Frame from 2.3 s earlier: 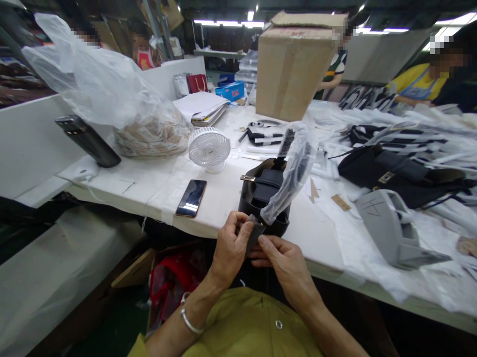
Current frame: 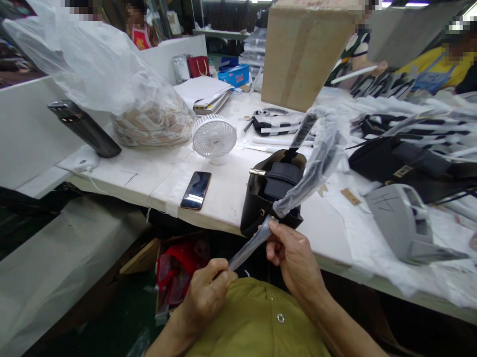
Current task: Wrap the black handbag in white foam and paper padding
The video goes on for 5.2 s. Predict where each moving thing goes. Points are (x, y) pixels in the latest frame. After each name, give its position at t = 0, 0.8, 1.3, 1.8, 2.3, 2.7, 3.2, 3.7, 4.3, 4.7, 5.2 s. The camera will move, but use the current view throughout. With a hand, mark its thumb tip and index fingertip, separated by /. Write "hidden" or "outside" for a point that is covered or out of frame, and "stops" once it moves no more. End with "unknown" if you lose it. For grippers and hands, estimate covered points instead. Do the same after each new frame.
right hand: (270, 221)/(266, 235) (275, 225)/(278, 247) (380, 223)/(358, 226) (448, 231)/(448, 240) (452, 261)/(465, 274) (375, 261)/(380, 274) (274, 229)/(280, 246) (273, 234)/(276, 243) (271, 237)/(276, 247) (277, 240)/(278, 251) (279, 242)/(278, 258)

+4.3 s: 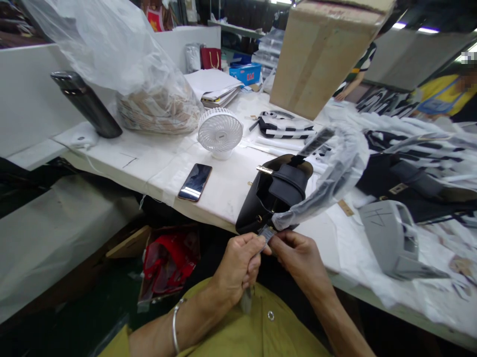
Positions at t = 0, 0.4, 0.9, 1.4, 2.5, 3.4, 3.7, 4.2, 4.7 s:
black handbag: (274, 196) (275, 196) (275, 196) (274, 195) (272, 197) (286, 200) (286, 200) (292, 204) (296, 232)
left hand: (267, 237)/(267, 253) (267, 239)/(268, 257) (271, 241)/(269, 259) (263, 245)/(263, 255) (266, 240)/(270, 266) (281, 287)/(274, 292) (269, 156)/(270, 155) (293, 148)/(287, 167) (250, 195)/(243, 204)
right hand: (268, 237)/(270, 247) (273, 240)/(272, 251) (276, 242)/(273, 258) (276, 239)/(277, 255) (274, 232)/(274, 246) (302, 227)/(324, 206) (305, 228)/(315, 207) (307, 227)/(328, 222) (349, 225)/(345, 208)

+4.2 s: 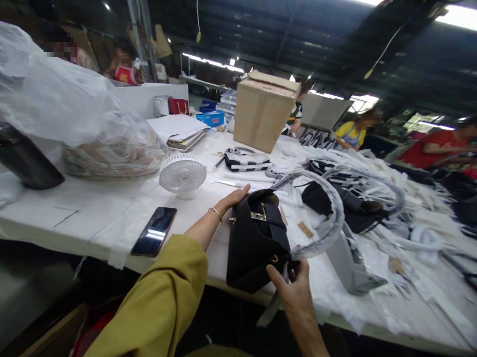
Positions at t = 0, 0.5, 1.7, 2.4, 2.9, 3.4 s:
black handbag: (258, 239) (262, 272) (249, 264) (248, 241) (249, 237) (248, 234)
left hand: (252, 185)/(250, 201) (214, 239)/(208, 250) (245, 268)/(246, 251) (239, 274)/(240, 259) (248, 269)/(248, 243) (245, 260)/(250, 243)
right hand: (271, 264)/(291, 252) (304, 253)/(301, 235) (259, 309)/(248, 271) (260, 273)/(250, 254) (251, 279)/(250, 243) (246, 273)/(248, 241)

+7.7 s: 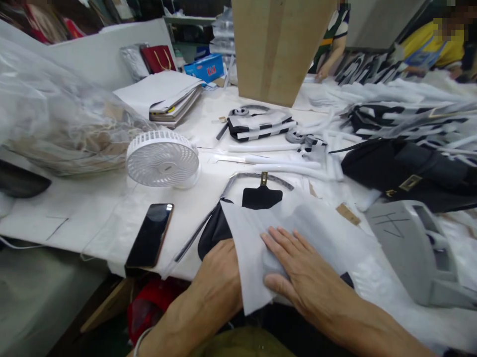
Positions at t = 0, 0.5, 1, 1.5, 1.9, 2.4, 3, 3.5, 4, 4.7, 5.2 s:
white foam sheet: (287, 248) (262, 234) (262, 235) (262, 240) (264, 241) (268, 243) (268, 243) (269, 243) (269, 242) (270, 243) (267, 239)
left hand: (262, 284)/(274, 253) (217, 226)/(225, 212) (212, 228)/(220, 218) (212, 233)/(217, 223) (254, 257)/(260, 256) (280, 296)/(272, 263) (280, 295)/(271, 257) (276, 303)/(272, 256) (274, 303)/(271, 264) (271, 308)/(264, 279) (268, 308)/(271, 269)
right hand: (264, 276)/(260, 237) (275, 262)/(268, 231) (282, 247)/(265, 230) (274, 267)/(264, 238) (273, 267)/(262, 242) (276, 262)/(264, 241) (275, 261)/(264, 243) (278, 256)/(265, 246) (275, 259)/(266, 260) (271, 264)/(257, 258) (281, 253)/(267, 237)

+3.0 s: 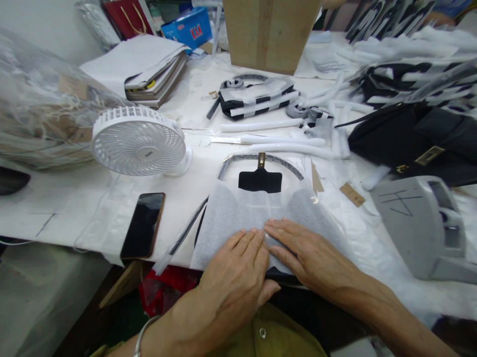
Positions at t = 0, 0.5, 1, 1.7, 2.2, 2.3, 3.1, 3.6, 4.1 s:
white foam sheet: (266, 230) (267, 230) (267, 229) (268, 229) (265, 226) (265, 225) (267, 230) (268, 230) (257, 233)
left hand: (278, 283)/(269, 245) (274, 290)/(270, 244) (273, 289)/(269, 251) (269, 293)/(261, 266) (266, 293)/(269, 256) (266, 294)/(268, 259) (268, 296)/(269, 263) (268, 294)/(269, 264) (281, 304)/(271, 258)
right hand: (274, 248)/(261, 230) (276, 243)/(263, 233) (273, 246)/(263, 247) (269, 251)/(255, 244) (280, 239)/(265, 223) (278, 240)/(264, 228) (273, 189)/(268, 180) (257, 167)/(257, 162) (274, 217)/(270, 215)

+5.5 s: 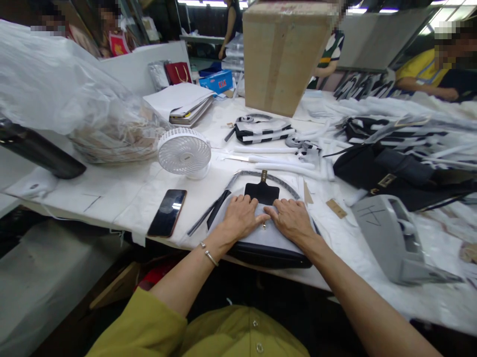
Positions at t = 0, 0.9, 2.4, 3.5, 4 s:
left hand: (270, 216)/(255, 206) (264, 211)/(249, 202) (241, 205)/(247, 197) (263, 277)/(268, 258) (265, 276)/(265, 256)
right hand: (267, 208)/(276, 210) (270, 206)/(275, 204) (267, 225)/(263, 222) (267, 238)/(261, 240) (268, 241)/(265, 245)

